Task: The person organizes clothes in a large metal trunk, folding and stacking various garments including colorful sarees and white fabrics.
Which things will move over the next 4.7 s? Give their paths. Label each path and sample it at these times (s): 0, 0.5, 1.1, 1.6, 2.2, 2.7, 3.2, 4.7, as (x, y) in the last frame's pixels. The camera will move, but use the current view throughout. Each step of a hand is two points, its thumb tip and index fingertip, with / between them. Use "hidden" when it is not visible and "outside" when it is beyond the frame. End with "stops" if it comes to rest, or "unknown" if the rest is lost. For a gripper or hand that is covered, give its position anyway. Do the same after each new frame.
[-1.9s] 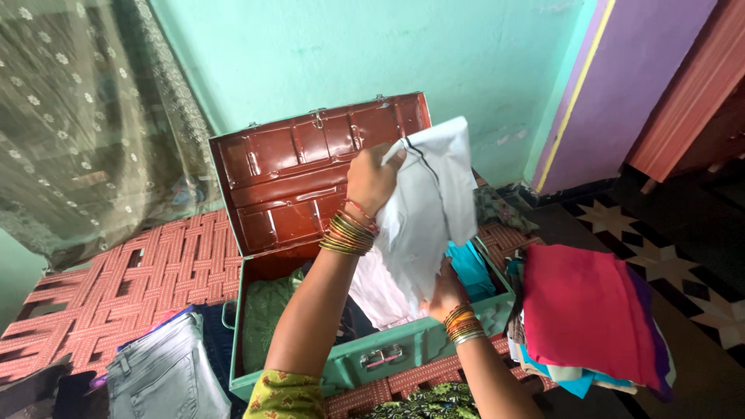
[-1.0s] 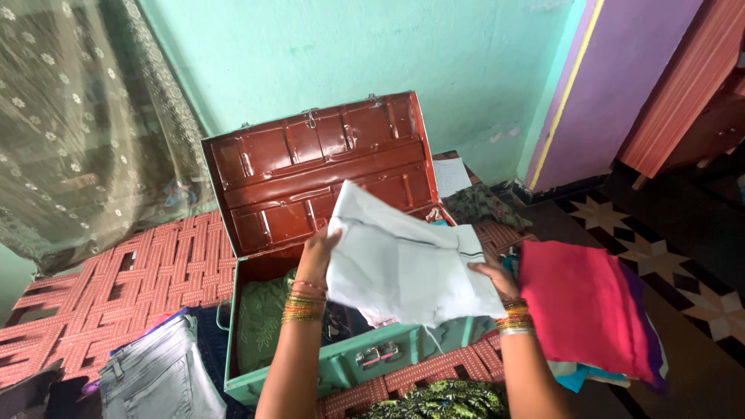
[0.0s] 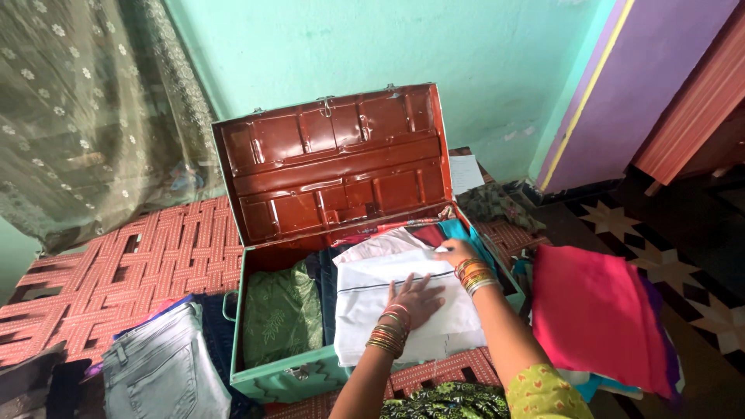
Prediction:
white cloth with dark stripe: (405, 306) (412, 307) (410, 310) (418, 309) (405, 302) (402, 297) (381, 292) (369, 304)
left hand: (443, 303)/(443, 288) (440, 306)/(434, 288) (443, 307)/(443, 295) (445, 307)/(443, 293) (449, 308)/(434, 279) (435, 284)/(425, 271) (342, 257)/(374, 258) (347, 281)/(337, 272)
right hand: (430, 254)/(440, 243) (405, 278)/(401, 267) (448, 293)/(471, 277) (498, 307)/(516, 301) (476, 289)/(467, 278) (470, 279)/(459, 266) (397, 280)/(387, 266) (382, 291)/(385, 283)

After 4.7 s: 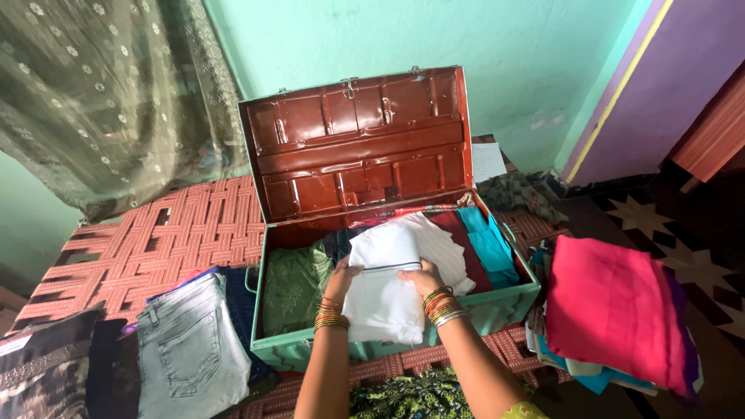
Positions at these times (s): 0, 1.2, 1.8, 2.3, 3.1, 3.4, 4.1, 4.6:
white cloth with dark stripe: (384, 285) (377, 283) (413, 269) (481, 298) (649, 295) (622, 292) (631, 300) (631, 300)
left hand: (363, 262)/(353, 253) (386, 262)/(369, 249) (389, 253)/(395, 239) (464, 297)/(452, 266) (604, 325)/(607, 272) (595, 324)/(608, 295) (580, 337)/(592, 297) (577, 342)/(593, 303)
right hand: (398, 273)/(401, 265) (405, 274)/(391, 273) (451, 263)/(425, 259) (505, 297)/(501, 282) (677, 298)/(693, 289) (639, 290)/(651, 280) (586, 264)/(601, 252) (594, 269)/(617, 257)

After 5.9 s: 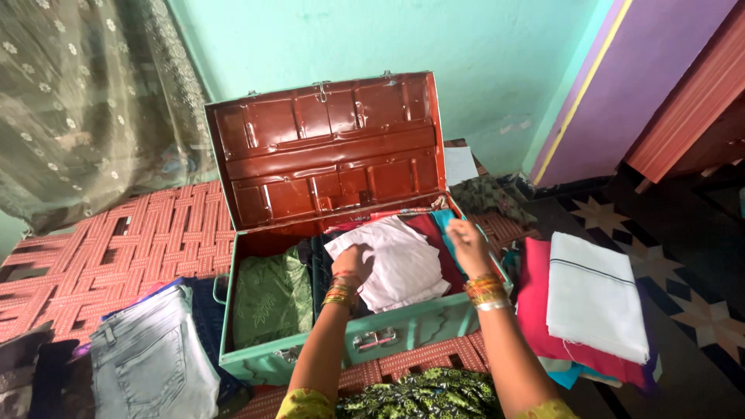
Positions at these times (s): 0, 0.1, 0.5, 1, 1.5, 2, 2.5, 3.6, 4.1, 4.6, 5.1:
pale pink folded garment: (392, 263) (392, 263) (389, 262) (388, 259) (384, 263) (384, 265) (388, 245) (372, 251) (380, 247) (395, 249) (400, 254)
left hand: (373, 257)/(372, 250) (368, 264)/(367, 256) (366, 266)/(367, 263) (364, 261)/(363, 259) (378, 272)/(362, 260) (367, 269)/(362, 260) (358, 265)/(357, 260) (363, 258)/(388, 247) (368, 268)/(393, 254) (391, 274)/(417, 263) (390, 271)/(416, 258)
right hand: (449, 229)/(452, 223) (429, 230)/(435, 220) (413, 234)/(427, 236) (413, 231)/(422, 240) (407, 252)/(408, 251) (403, 262)/(421, 249) (408, 244)/(407, 222) (379, 284)/(357, 265) (399, 282)/(393, 268) (371, 310)/(367, 288) (386, 313)/(381, 308)

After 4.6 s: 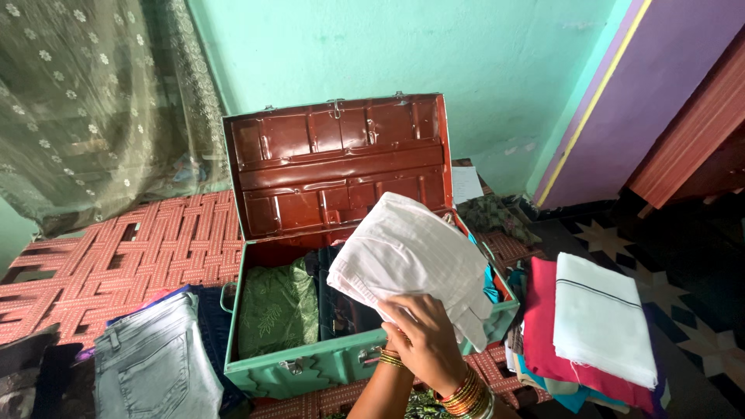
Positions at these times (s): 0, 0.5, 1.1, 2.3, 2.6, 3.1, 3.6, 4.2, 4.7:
pale pink folded garment: (410, 265) (413, 270) (432, 275) (517, 313) (539, 352) (581, 367) (624, 316) (611, 310) (594, 318)
left hand: (401, 291)/(427, 281) (400, 288)/(426, 276) (411, 289)/(436, 277) (470, 300)/(478, 300) (506, 313)/(512, 308) (530, 332)/(527, 313) (598, 303)/(584, 250) (578, 303)/(566, 252) (568, 308)/(588, 279)
right hand: (386, 326)/(382, 303) (400, 329)/(395, 323) (500, 306)/(512, 280) (626, 339)/(563, 312) (577, 353)/(566, 344) (627, 362)/(646, 350) (681, 309)/(684, 299) (655, 314)/(659, 298) (637, 320)/(643, 303)

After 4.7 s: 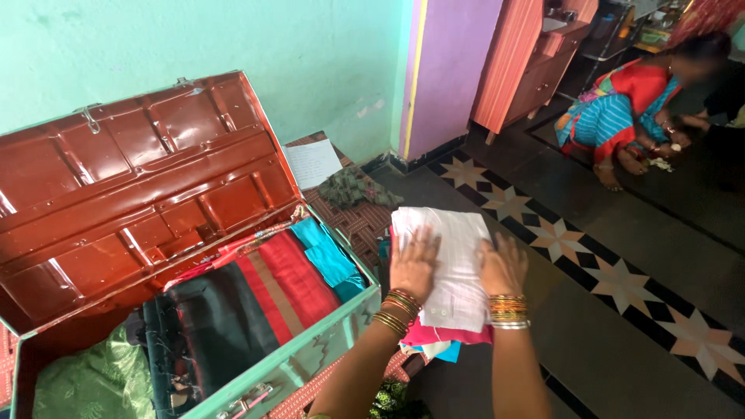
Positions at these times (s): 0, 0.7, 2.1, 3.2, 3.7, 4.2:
left hand: (422, 264)/(429, 232) (448, 292)/(415, 246) (402, 220)/(407, 213) (400, 222)/(396, 218) stops
right hand: (478, 253)/(480, 236) (429, 244)/(460, 223) (437, 247)/(445, 225) stops

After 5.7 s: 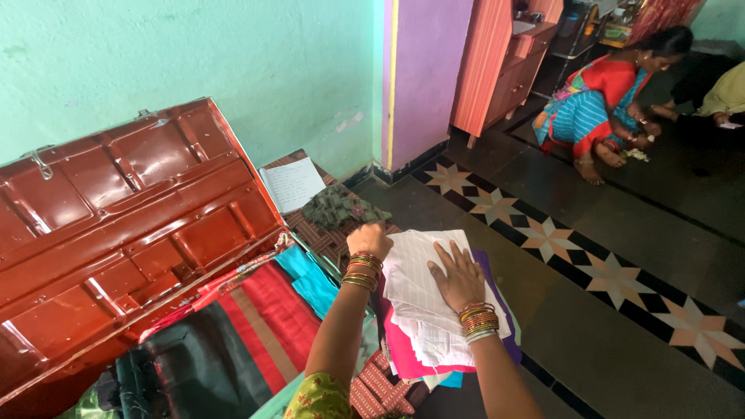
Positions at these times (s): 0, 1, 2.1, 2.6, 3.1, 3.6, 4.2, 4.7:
left hand: (383, 239)/(380, 231) (447, 264)/(426, 244) (440, 292)/(404, 264) (421, 299)/(402, 264) (399, 294)/(387, 261) (223, 309)/(203, 284) (138, 364)/(107, 367) (123, 361)/(130, 376)
right hand: (430, 268)/(437, 244) (442, 269)/(448, 245) (441, 252)/(454, 243) (423, 279)/(431, 256) (414, 270)/(428, 249) (290, 300)/(294, 274) (245, 266)/(249, 257) (277, 280)/(291, 270)

